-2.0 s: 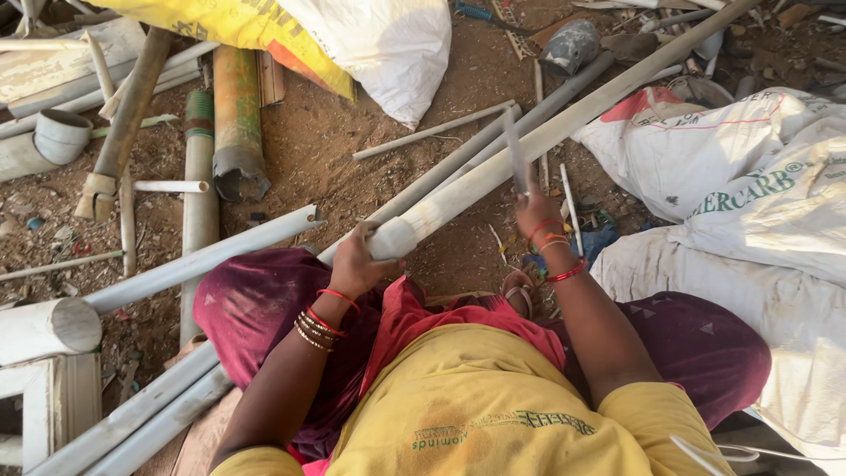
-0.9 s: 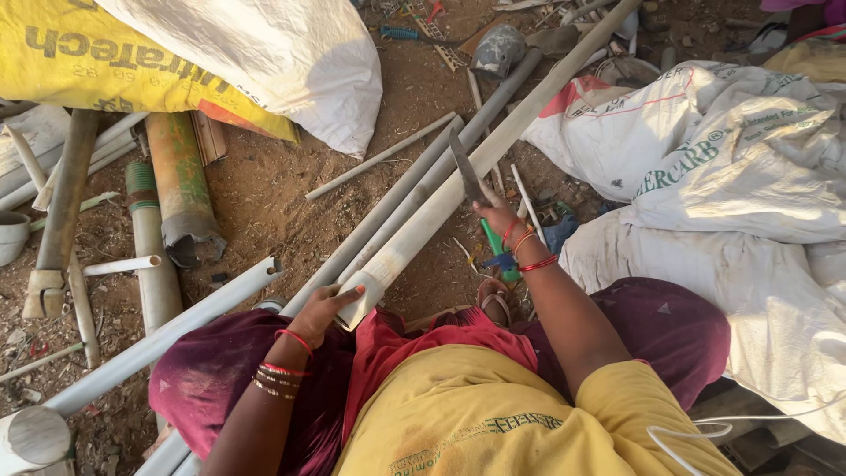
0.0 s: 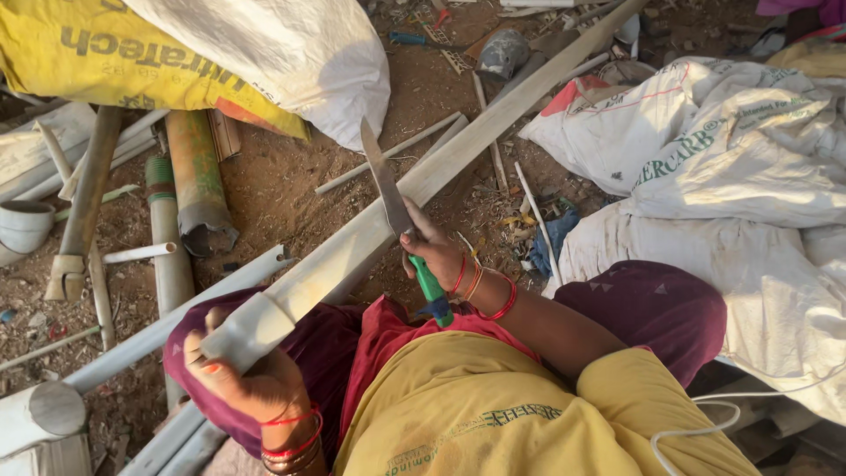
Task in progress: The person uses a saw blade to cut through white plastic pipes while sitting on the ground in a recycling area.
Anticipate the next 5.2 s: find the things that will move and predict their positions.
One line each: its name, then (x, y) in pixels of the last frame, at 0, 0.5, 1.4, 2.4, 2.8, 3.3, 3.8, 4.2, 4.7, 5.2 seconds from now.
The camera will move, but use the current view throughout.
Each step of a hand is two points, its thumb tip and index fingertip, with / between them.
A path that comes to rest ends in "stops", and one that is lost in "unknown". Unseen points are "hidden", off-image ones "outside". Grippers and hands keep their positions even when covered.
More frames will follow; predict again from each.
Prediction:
long white plastic pipe with socket end: (443, 167) (449, 168) (457, 173) (474, 165) (473, 165) (469, 165) (466, 160) (448, 161) (464, 159) (462, 167)
green-handled knife blade: (403, 227) (471, 176) (407, 215) (499, 177) (373, 267) (408, 235) (467, 205) (424, 221) (395, 252) (391, 251)
left hand: (210, 368)/(194, 338) (273, 355)/(235, 326) (289, 357)/(268, 298) (312, 330)/(315, 278) (307, 323)/(294, 277) (317, 320)/(278, 269) (322, 313)/(280, 269) (324, 286)/(289, 269) (337, 295)/(295, 276) (346, 304)/(304, 282)
right hand: (401, 240)/(400, 198) (485, 203)/(477, 161) (443, 242)/(406, 211) (509, 201)/(501, 160) (410, 276)/(380, 257) (424, 259)/(402, 229) (460, 215)/(470, 175) (429, 242)/(423, 195) (398, 268)/(385, 225) (393, 264)/(378, 219)

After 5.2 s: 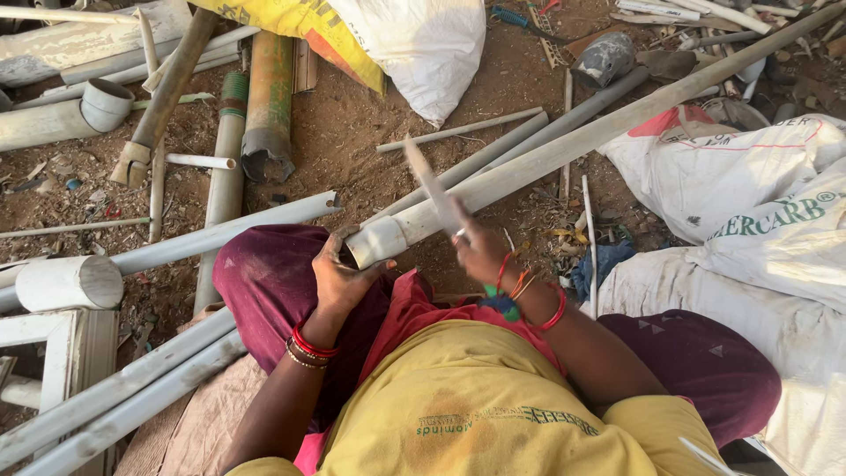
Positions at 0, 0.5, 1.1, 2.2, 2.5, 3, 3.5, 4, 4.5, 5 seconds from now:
long white plastic pipe with socket end: (555, 155) (565, 150) (577, 154) (594, 156) (590, 151) (577, 142) (562, 145) (558, 144) (564, 145) (559, 151)
green-handled knife blade: (452, 222) (433, 242) (458, 209) (425, 244) (624, 177) (496, 186) (420, 229) (440, 213) (515, 194) (563, 195)
left hand: (392, 262)/(357, 228) (390, 258)/(357, 228) (383, 267)/(363, 237) (370, 268)/(386, 258) (373, 264)/(383, 251) (388, 260)/(357, 229) (354, 229)/(346, 231) (362, 255)/(340, 228) (351, 236)/(340, 234) (381, 263)/(341, 229)
right hand: (450, 236)/(449, 186) (449, 260)/(435, 217) (502, 234)/(483, 196) (488, 277)/(437, 244) (616, 211)/(625, 162) (517, 223)/(487, 177) (467, 251)/(430, 224) (470, 241)/(440, 202) (518, 228)/(520, 183) (553, 201)/(568, 177)

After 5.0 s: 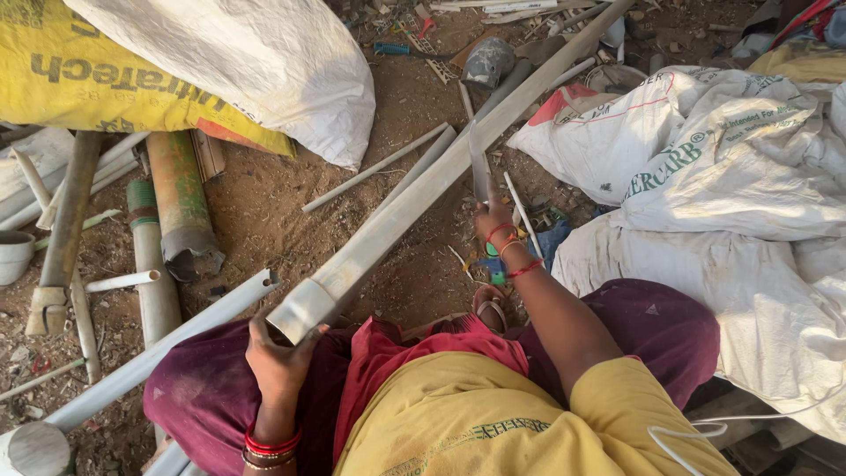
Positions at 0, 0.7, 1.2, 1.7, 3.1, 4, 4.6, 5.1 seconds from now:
green-handled knife blade: (482, 196) (478, 198) (475, 191) (372, 242) (456, 190) (388, 234) (366, 249) (431, 207)
left hand: (321, 325)/(270, 307) (305, 330)/(268, 302) (281, 313)/(273, 320) (302, 322)/(260, 298) (308, 320)/(270, 305) (283, 312)/(275, 305) (281, 308)/(278, 316) (311, 329)/(272, 303)
right hand: (476, 204)/(480, 178) (476, 213)/(476, 175) (466, 213)/(467, 186) (410, 272)/(371, 237) (463, 213)/(450, 174) (408, 263)/(388, 240) (399, 275)/(366, 244) (433, 226)/(426, 193)

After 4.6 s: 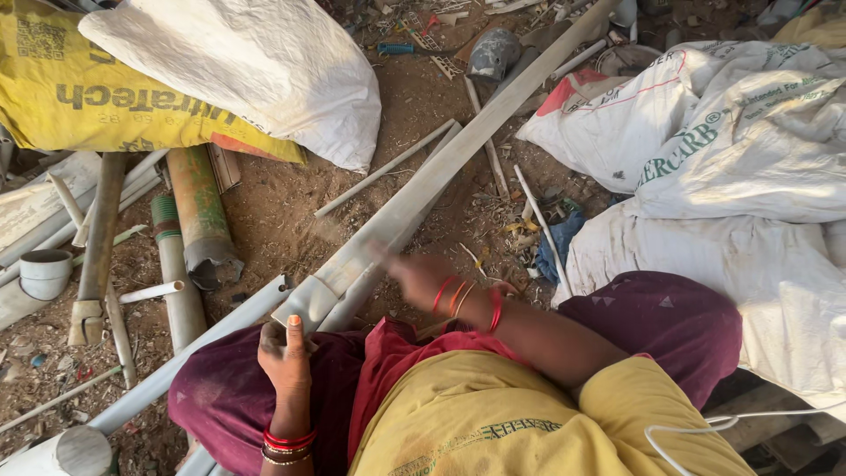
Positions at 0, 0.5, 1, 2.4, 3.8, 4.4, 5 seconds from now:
long white plastic pipe with socket end: (449, 159) (452, 155) (465, 155) (358, 226) (360, 245) (361, 240) (366, 231)
green-handled knife blade: (377, 254) (439, 208) (481, 182) (500, 169) (431, 198) (519, 165) (503, 172)
left hand: (297, 316)/(295, 324) (326, 335)/(288, 311) (331, 342)/(285, 319) (242, 360)/(196, 325) (282, 361)/(222, 324) (278, 368)/(228, 327) (292, 341)/(240, 315)
right hand: (411, 278)/(376, 248) (442, 227)/(432, 195) (478, 193)/(480, 157) (497, 171)/(506, 129) (446, 220)/(428, 216) (512, 177)/(515, 137) (493, 177)/(506, 139)

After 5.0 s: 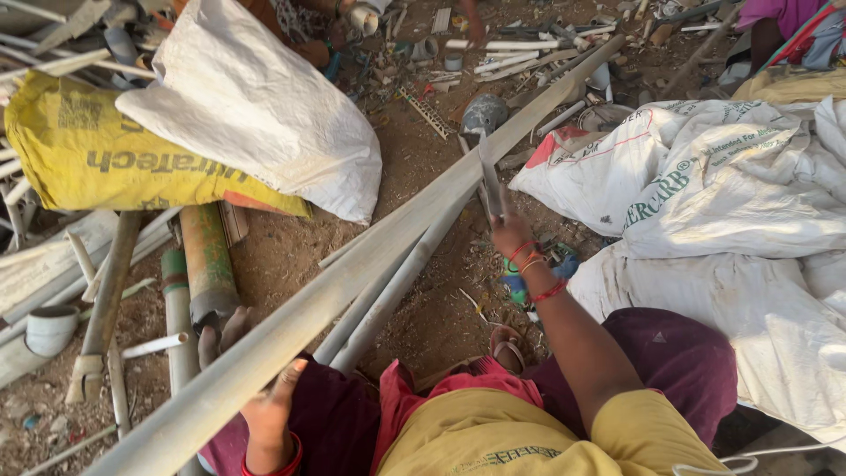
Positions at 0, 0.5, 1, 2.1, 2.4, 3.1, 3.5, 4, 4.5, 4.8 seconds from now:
long white plastic pipe with socket end: (370, 258) (366, 267) (361, 265) (368, 282) (384, 288) (359, 267) (359, 269) (358, 269) (356, 280) (360, 287)
green-handled knife blade: (494, 205) (472, 195) (422, 224) (403, 267) (507, 207) (423, 228) (479, 197) (475, 199) (442, 213) (425, 236)
left hand: (300, 361)/(252, 336) (303, 369)/(237, 338) (301, 371)/(233, 327) (319, 377)/(241, 334) (341, 401)/(254, 349) (298, 355)/(237, 335) (298, 347)/(260, 331) (291, 357)/(241, 347) (305, 358)/(257, 341) (317, 363)/(265, 338)
right hand: (485, 210)/(496, 176) (475, 233)/(467, 212) (438, 249)/(422, 236) (436, 297)/(403, 265) (499, 215)/(498, 179) (441, 265)/(425, 221) (474, 230)/(471, 191) (482, 234)/(477, 190) (467, 249)/(439, 204) (440, 259)/(422, 232)

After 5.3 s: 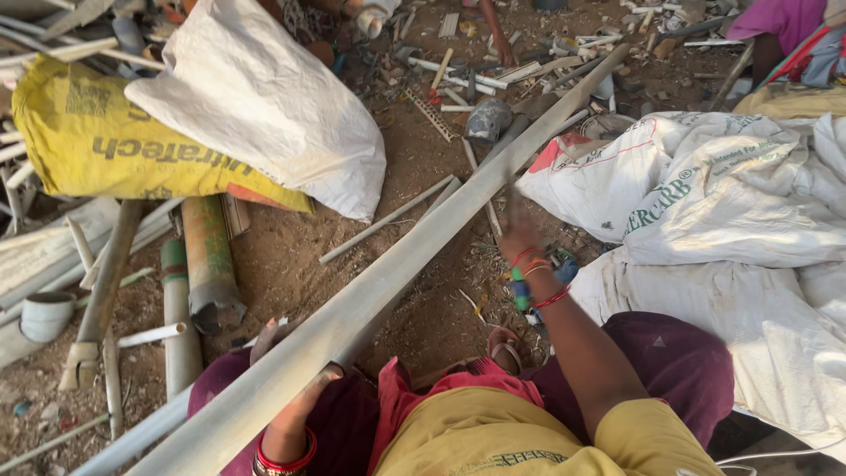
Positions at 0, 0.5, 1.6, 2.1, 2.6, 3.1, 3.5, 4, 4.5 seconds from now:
long white plastic pipe with socket end: (383, 279) (376, 257) (353, 268) (356, 262) (357, 266) (353, 275) (361, 277) (320, 248) (340, 259)
green-handled knife blade: (510, 212) (502, 199) (474, 210) (467, 204) (414, 241) (387, 263) (471, 205) (489, 192) (516, 198)
left hand: (333, 359)/(275, 320) (274, 355)/(236, 335) (282, 340)/(236, 332) (283, 344)/(217, 343) (283, 347)/(235, 337) (275, 362)/(228, 340) (262, 380)/(205, 358) (54, 451)/(16, 439) (155, 414)/(148, 381)
right hand: (499, 226)/(505, 187) (507, 209)/(505, 180) (471, 229)/(478, 198) (469, 231)/(470, 197) (435, 265)/(417, 233) (429, 283)/(403, 252) (473, 248)/(477, 198) (488, 211)/(497, 173) (507, 203)/(529, 166)

